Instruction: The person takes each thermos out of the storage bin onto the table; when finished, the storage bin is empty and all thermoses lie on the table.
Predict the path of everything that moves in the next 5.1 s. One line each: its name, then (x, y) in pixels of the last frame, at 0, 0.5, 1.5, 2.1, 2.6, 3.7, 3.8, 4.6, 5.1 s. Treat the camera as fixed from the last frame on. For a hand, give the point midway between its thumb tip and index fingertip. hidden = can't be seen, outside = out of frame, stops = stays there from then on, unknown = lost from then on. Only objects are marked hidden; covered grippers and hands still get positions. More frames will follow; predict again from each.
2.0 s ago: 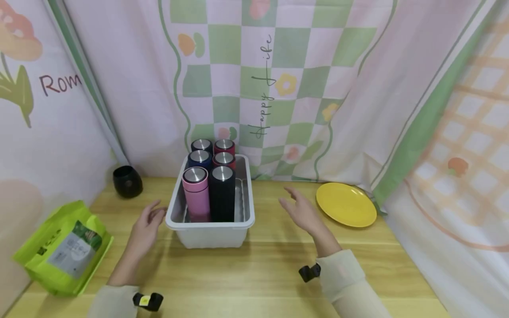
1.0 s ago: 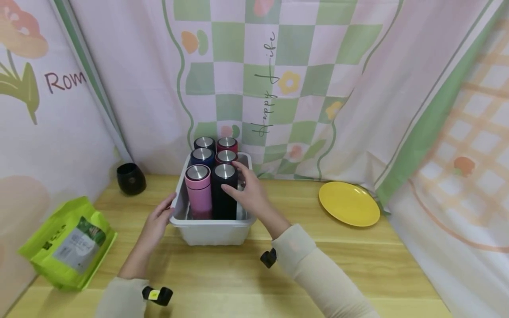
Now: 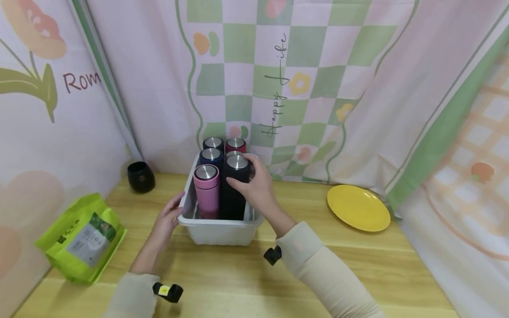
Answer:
black thermos: (235, 187) (241, 178) (313, 159) (318, 170) (319, 172) stops
right hand: (245, 167) (259, 145) (339, 129) (338, 145) (340, 149) (341, 144) (340, 141) (299, 135) (262, 143)

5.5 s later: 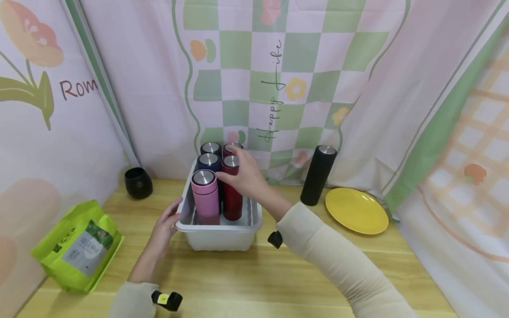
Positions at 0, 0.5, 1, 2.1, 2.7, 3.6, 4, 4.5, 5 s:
pink thermos: (206, 197) (206, 197) (205, 198) (207, 197) (213, 189) (259, 156) (285, 155) (291, 168) (293, 176)
right hand: (233, 160) (217, 174) (213, 180) (213, 178) (219, 162) (274, 118) (300, 121) (306, 141) (309, 151)

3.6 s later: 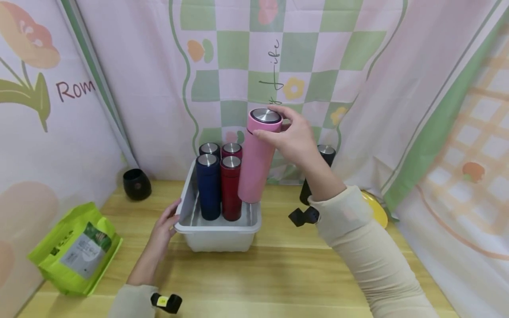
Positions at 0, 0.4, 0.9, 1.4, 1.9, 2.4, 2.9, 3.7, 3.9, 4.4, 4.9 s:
pink thermos: (258, 156) (283, 155) (290, 168) (292, 176) stops
right hand: (272, 118) (298, 121) (305, 141) (308, 151) (308, 153) (308, 153) (308, 152) (278, 146) (267, 150) (245, 161) (240, 165)

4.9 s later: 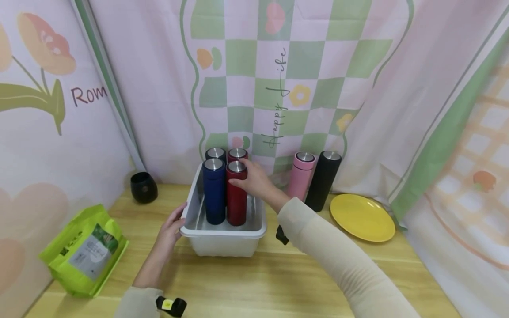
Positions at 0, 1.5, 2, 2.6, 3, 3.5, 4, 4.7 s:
red thermos: (237, 193) (247, 171) (267, 152) (285, 160) (281, 171) (279, 178) (275, 180) (274, 180)
right hand: (245, 169) (262, 140) (286, 120) (300, 132) (294, 146) (291, 155) (288, 158) (287, 158)

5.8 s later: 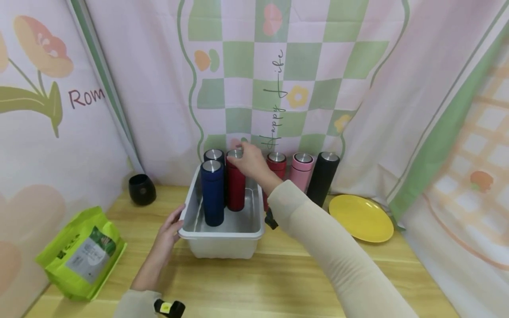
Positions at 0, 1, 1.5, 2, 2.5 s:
blue thermos: (212, 193) (213, 195) (213, 195) (218, 188) (230, 172)
right hand: (243, 151) (219, 168) (219, 169) (224, 160) (238, 138)

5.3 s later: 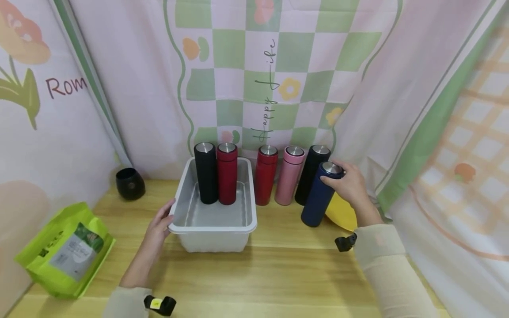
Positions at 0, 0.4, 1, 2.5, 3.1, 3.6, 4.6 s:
red thermos: (227, 174) (227, 174) (227, 174) (227, 174) (226, 175) (229, 174) (233, 153)
right hand: (339, 169) (339, 169) (339, 169) (243, 140) (235, 147) (239, 148) (247, 118)

